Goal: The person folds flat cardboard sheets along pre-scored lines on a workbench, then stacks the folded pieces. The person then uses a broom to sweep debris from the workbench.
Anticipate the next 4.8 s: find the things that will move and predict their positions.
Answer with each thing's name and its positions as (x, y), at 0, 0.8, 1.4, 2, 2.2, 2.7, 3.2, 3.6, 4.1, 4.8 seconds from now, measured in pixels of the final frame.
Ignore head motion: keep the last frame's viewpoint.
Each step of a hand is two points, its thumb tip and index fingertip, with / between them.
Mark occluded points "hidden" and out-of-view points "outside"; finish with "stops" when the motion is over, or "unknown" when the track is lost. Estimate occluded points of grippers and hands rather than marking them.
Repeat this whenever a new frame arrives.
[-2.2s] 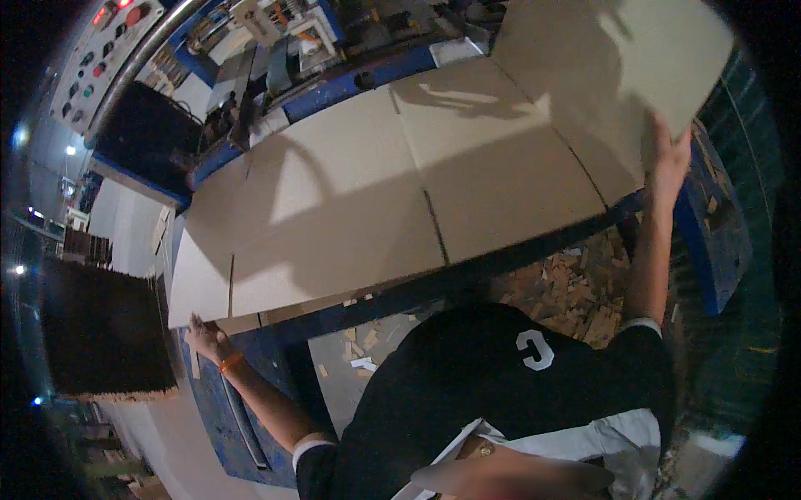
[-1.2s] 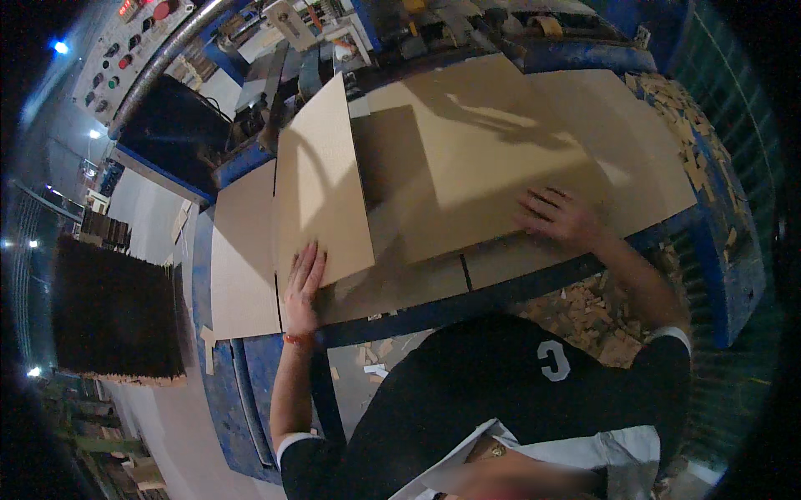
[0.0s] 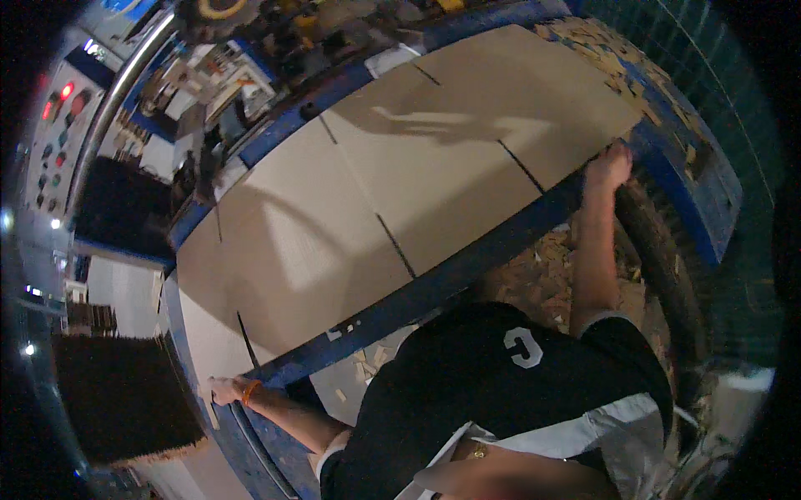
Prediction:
slotted brown cardboard sheet: (369, 187) (378, 225) (380, 222) (377, 213) (376, 208) (356, 196) (320, 144) (291, 97) hidden hidden
left hand: (205, 404)/(191, 385) (319, 350)/(323, 324) (258, 307)/(248, 298) (246, 273)/(252, 285) (246, 264)/(243, 275) (322, 325)/(293, 293) (255, 263)/(243, 235) (256, 236)/(225, 218) (302, 405)/(270, 391) (300, 424)/(274, 415)
right hand: (612, 137)/(619, 135) (505, 285)/(487, 276) (524, 127)/(525, 121) (504, 106)/(507, 108) (491, 103)/(495, 94) (521, 225)/(499, 178) (458, 152)/(447, 122) (413, 108)/(403, 100) (165, 145)/(134, 135) (84, 124)/(66, 128)

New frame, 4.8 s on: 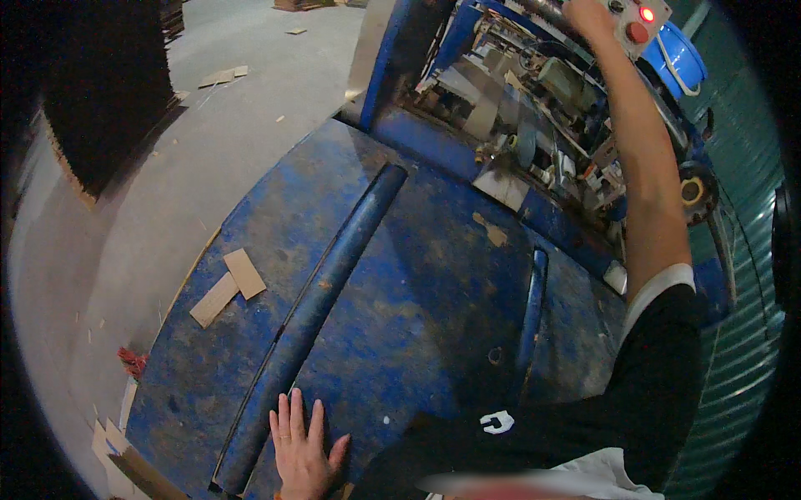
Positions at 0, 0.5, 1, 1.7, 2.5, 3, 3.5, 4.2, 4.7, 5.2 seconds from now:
bundle of flat cardboard sheets: hidden outside outside outside outside outside outside outside outside (215, 488)
left hand: (341, 432)/(318, 398) (375, 436)/(344, 412) outside outside outside outside outside outside outside outside
right hand: (572, 4)/outside (457, 262)/(424, 233) (394, 444)/(354, 447) outside outside outside outside outside/(286, 492) outside outside

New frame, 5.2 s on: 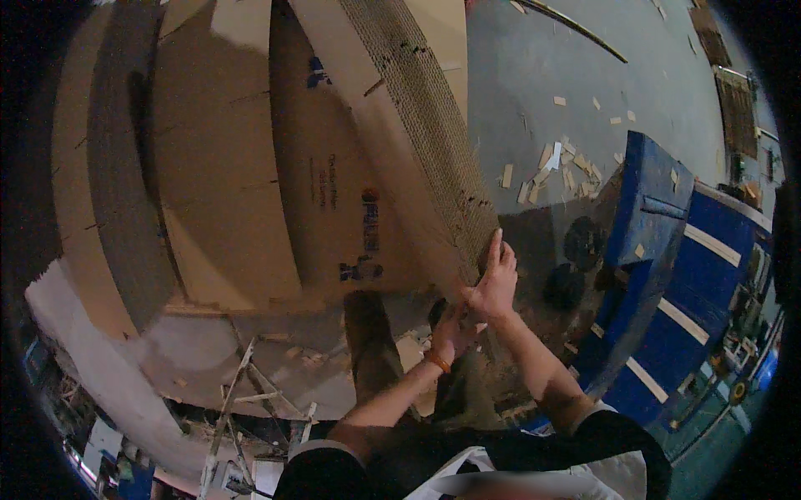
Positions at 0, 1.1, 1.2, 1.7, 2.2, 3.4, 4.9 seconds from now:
bundle of flat cardboard sheets: (413, 131) (607, 395) (621, 404) (680, 347) (630, 284) stops
bundle of flat cardboard sheets: (219, 156) (219, 156) (219, 156) (219, 156) (219, 156) (174, 233) (292, 186)
left hand: (479, 323)/(467, 299) (443, 317)/(445, 311) (477, 327)/(477, 320) (615, 336)/(603, 335) (462, 329)/(455, 333) (177, 301)/(181, 305) (282, 371)/(289, 361)
right hand: (461, 284)/(503, 232) (562, 496)/(589, 465) (566, 498)/(593, 469) (630, 430)/(642, 427) (579, 329)/(597, 323) (266, 237)/(289, 225) (423, 253)/(429, 247)

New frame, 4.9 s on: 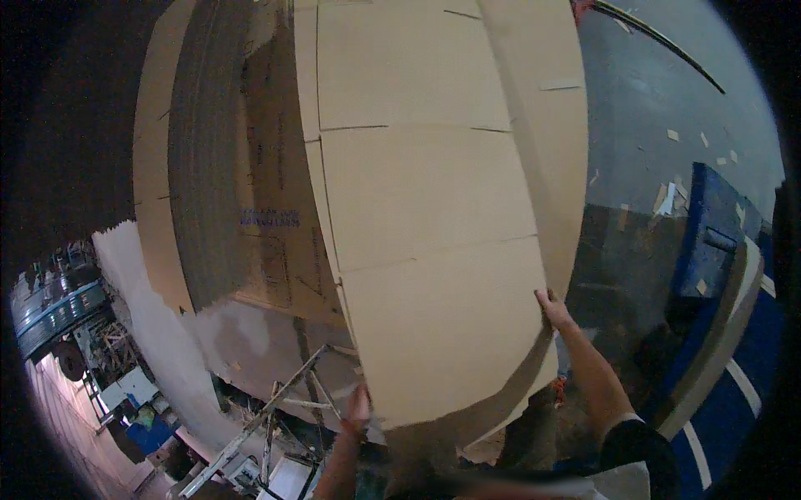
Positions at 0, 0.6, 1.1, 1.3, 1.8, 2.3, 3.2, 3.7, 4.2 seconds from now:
bundle of flat cardboard sheets: (425, 200) (536, 113) (554, 150) (605, 231) (671, 366) (725, 361) stops
bundle of flat cardboard sheets: (160, 156) (160, 156) (160, 156) (160, 156) (160, 156) (160, 156) (160, 156) (171, 297) (234, 233)
left hand: (368, 383)/(377, 375) (562, 400)/(557, 365) (474, 296)/(477, 293) (461, 253)/(473, 256) (541, 348)/(547, 345) (623, 392)/(618, 377) (232, 339)/(260, 326) (193, 302)/(206, 300) (265, 297)/(278, 283)
right hand: (536, 291)/(541, 286) (542, 335)/(610, 288) (596, 339)/(651, 286) (637, 437)/(696, 382) outside (649, 455)/(657, 445) (473, 314)/(471, 292) (368, 304)/(368, 285) (235, 235)/(256, 216)

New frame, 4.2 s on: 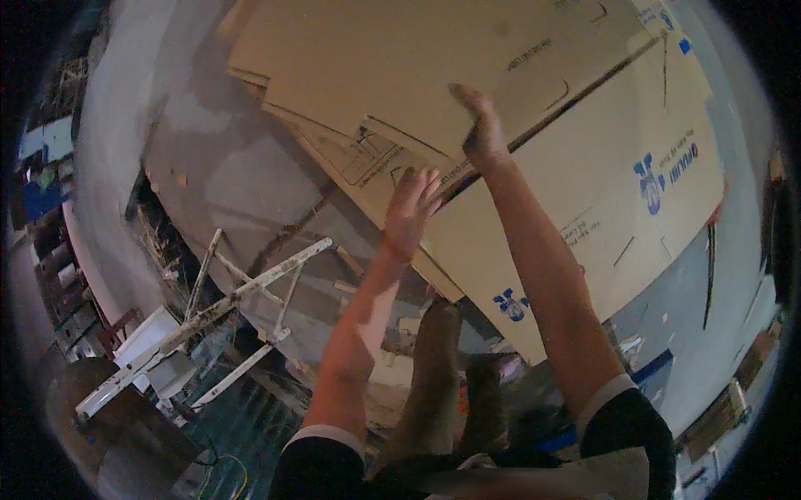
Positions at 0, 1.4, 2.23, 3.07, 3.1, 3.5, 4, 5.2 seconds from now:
bundle of flat cardboard sheets: (388, 56) (630, 309) (627, 286) (620, 479) (616, 488) outside (606, 470) (606, 470)
bundle of flat cardboard sheets: hidden (592, 25) (592, 25) (592, 25) (592, 25) (592, 25) (592, 25) (309, 56)
left hand: (413, 178)/(420, 169) (555, 401)/(545, 380) (524, 405)/(544, 383) (525, 322)/(523, 318) (525, 333)/(523, 328) (548, 460)/(544, 451) (520, 383)/(521, 368) (272, 86)/(279, 102)
right hand: (468, 88)/(469, 84) (569, 374)/(564, 361) (562, 410)/(604, 405) outside outside outside (532, 467)/(547, 473) (508, 324)/(509, 316)

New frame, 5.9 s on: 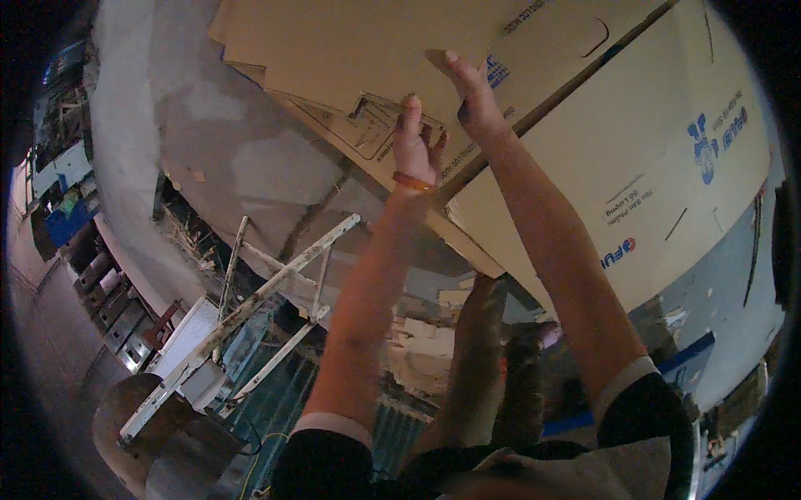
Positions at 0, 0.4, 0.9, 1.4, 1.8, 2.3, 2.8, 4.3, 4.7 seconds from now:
bundle of flat cardboard sheets: (363, 44) (518, 90) (579, 224) (635, 240) (671, 206) (640, 222) (586, 374) (645, 439) (645, 439)
left hand: (405, 100)/(410, 101) (350, 183)/(377, 175) (439, 303)/(451, 295) (588, 401)/(583, 380) (592, 385)/(595, 367) (559, 258)/(551, 247) (588, 299)/(588, 303) (454, 217)/(447, 215) (294, 93)/(316, 89)
right hand: (451, 65)/(446, 54) (650, 212)/(629, 189) (594, 357)/(590, 337) (616, 360)/(620, 340) (614, 389)/(657, 382) (601, 424)/(645, 411) outside (621, 390)/(636, 375) (575, 221)/(586, 200)

